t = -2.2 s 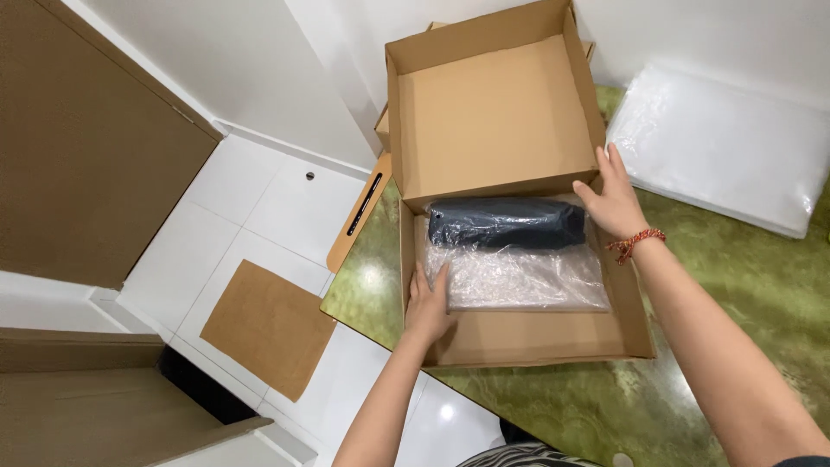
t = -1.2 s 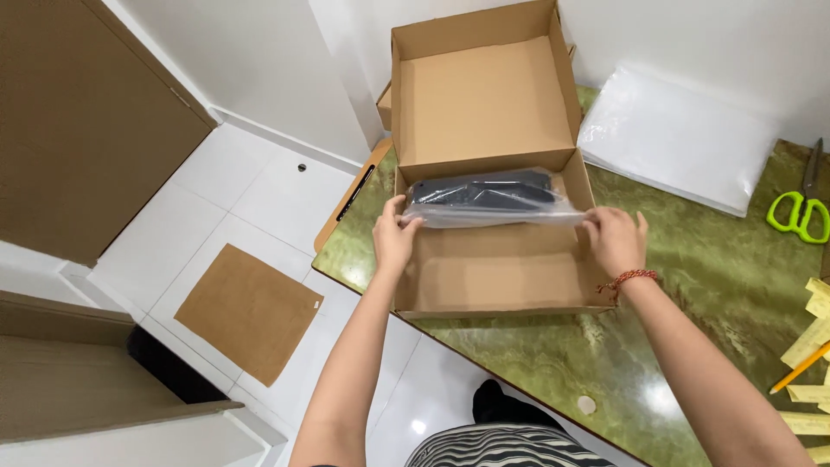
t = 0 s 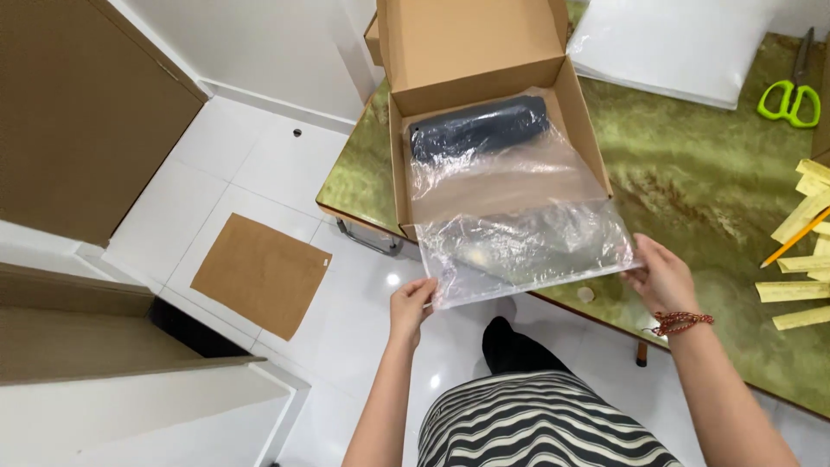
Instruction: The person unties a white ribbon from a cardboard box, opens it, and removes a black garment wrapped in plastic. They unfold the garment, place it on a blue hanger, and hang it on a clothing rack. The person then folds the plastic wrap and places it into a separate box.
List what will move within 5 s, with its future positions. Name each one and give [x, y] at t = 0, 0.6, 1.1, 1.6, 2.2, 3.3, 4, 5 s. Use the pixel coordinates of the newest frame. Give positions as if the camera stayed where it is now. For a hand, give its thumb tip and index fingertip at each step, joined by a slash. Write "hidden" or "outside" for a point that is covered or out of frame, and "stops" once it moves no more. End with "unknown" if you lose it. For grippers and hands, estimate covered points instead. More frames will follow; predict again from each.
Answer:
clear plastic zip bag: [503, 205] [521, 199] [521, 198] [516, 203] [506, 208] [519, 175] [534, 212] [581, 201]
black garment: [477, 128] [477, 128] [477, 128] [477, 128] [477, 128] [477, 128] [486, 143] [498, 122]
left hand: [435, 280]/[434, 283] [460, 294]/[461, 310] [456, 290]/[456, 311] [446, 295]/[446, 315] [593, 271]/[585, 249] [486, 152]/[474, 174] [436, 140]/[434, 161] [403, 141]/[414, 150]
right hand: [637, 240]/[633, 237] [459, 312]/[456, 305] [470, 308]/[465, 301] [554, 261]/[548, 267] [613, 245]/[610, 258] [515, 197]/[510, 177] [487, 136]/[494, 159] [483, 97]/[479, 112]

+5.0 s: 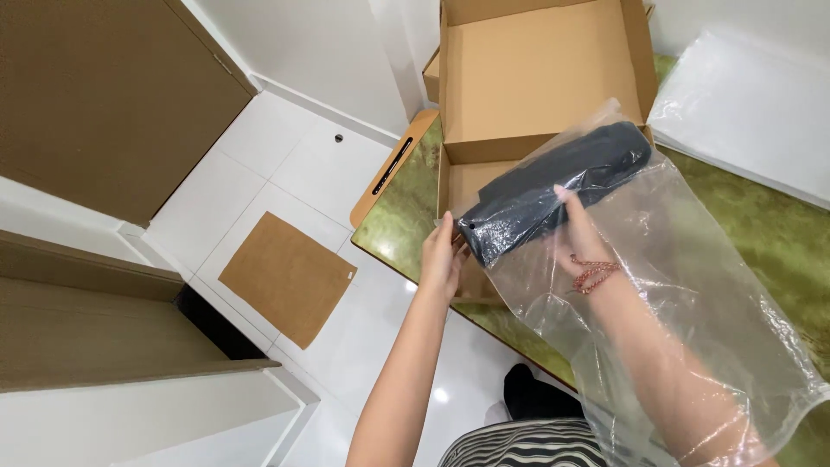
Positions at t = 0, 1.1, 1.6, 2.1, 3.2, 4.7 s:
clear plastic zip bag: [635, 285] [503, 265] [513, 244] [504, 256] stops
black garment: [555, 192] [710, 367] [721, 318] [698, 403] outside outside
left hand: [452, 213]/[461, 218] [334, 265]/[338, 263] [384, 292]/[357, 298] [594, 378]/[603, 365] outside outside
right hand: [546, 179]/[537, 186] [683, 332]/[686, 335] [718, 307]/[717, 285] [692, 446]/[703, 374] outside outside

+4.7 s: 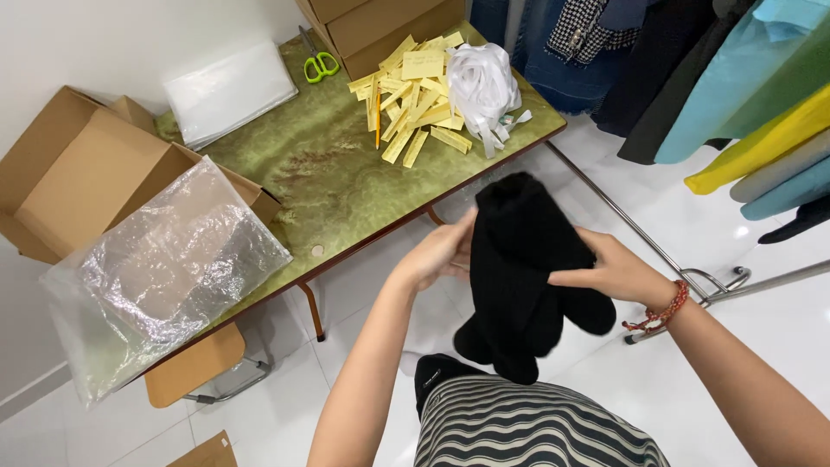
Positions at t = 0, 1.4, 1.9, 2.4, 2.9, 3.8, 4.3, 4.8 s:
black garment: [525, 275] [513, 284] [574, 322] [568, 291] [535, 289] [574, 278] [515, 256] [551, 265]
left hand: [477, 210]/[494, 239] [500, 245]/[501, 259] [508, 283]/[524, 238] [501, 245]/[484, 258] [479, 234]/[475, 233] [527, 231]/[520, 240] [519, 218]/[491, 224] [548, 240]/[539, 233]
right hand: [549, 281]/[543, 241] [561, 292]/[554, 241] [566, 283]/[548, 298] [586, 302]/[568, 258] [553, 272]/[543, 282] [624, 227]/[652, 265] [554, 265]/[549, 225] [580, 217]/[563, 228]

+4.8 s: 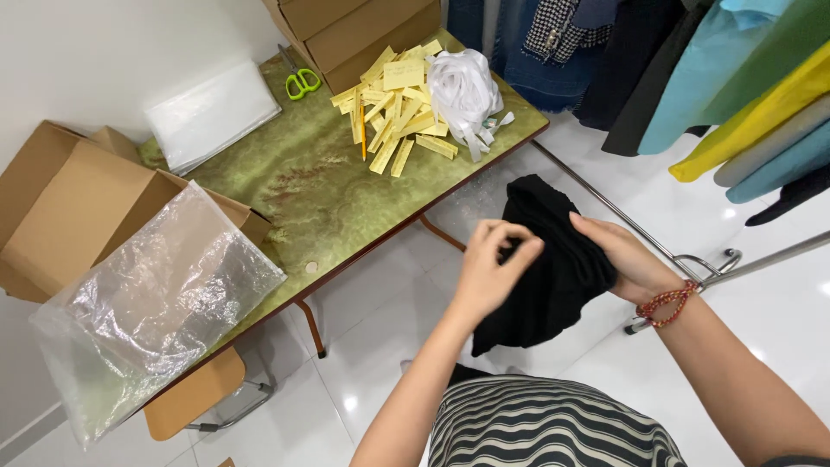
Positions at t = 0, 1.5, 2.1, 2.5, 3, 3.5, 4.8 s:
black garment: [545, 266] outside outside outside [668, 56] [670, 58] [647, 62]
left hand: [540, 242]/[530, 236] outside outside outside outside outside outside
right hand: [570, 216]/[554, 228] outside outside outside outside outside outside

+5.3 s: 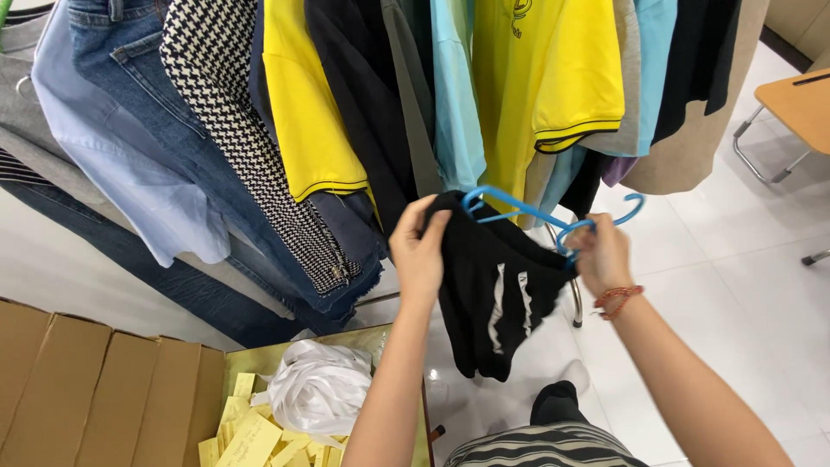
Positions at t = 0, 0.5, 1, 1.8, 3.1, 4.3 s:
black garment: [495, 285] [562, 283] [573, 286] [628, 319] [470, 43] [501, 261]
blue plastic hanger: [551, 227] [588, 217] [565, 226] [593, 197] outside hidden
left hand: [444, 211]/[441, 196] [436, 227]/[439, 217] [491, 255]/[484, 233] [524, 186]/[528, 163] [463, 131]/[471, 119] [407, 413]/[411, 399]
right hand: [589, 211]/[588, 225] [607, 189]/[606, 203] [545, 197]/[547, 207] [737, 316]/[679, 265] outside [442, 338]/[435, 328]

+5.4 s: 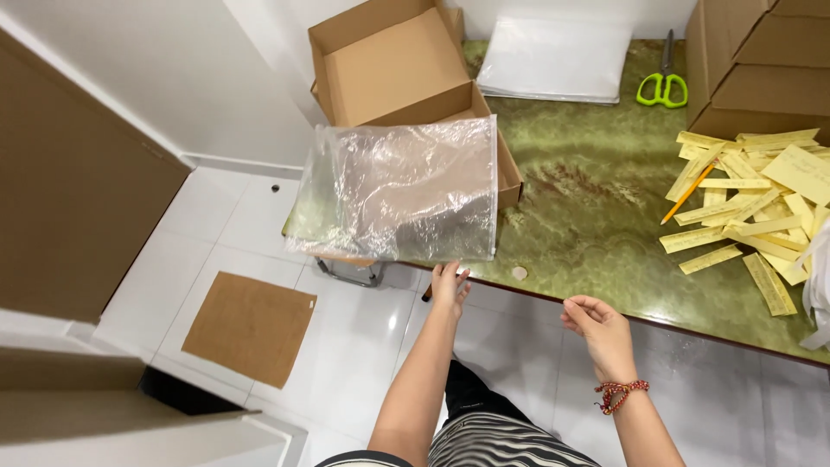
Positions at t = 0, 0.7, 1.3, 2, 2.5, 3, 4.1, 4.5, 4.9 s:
clear plastic zip bag: [399, 191] [410, 207] [415, 217] [429, 218] [462, 219] [496, 221] [474, 211] [479, 228] [484, 232]
left hand: [459, 261]/[441, 266] [483, 269]/[483, 279] [486, 268]/[482, 279] [494, 266]/[494, 269] [420, 267]/[424, 265] [341, 277]/[354, 276] [328, 230]/[325, 242] [312, 172]/[323, 185] [330, 141]/[337, 154]
right hand: [566, 304]/[570, 299] [488, 267]/[485, 282] [488, 190]/[490, 199] [497, 202]/[499, 205] [533, 234]/[530, 244] [574, 241]/[575, 243] [526, 142]/[524, 151] [514, 110]/[516, 129] [502, 97]/[507, 115]

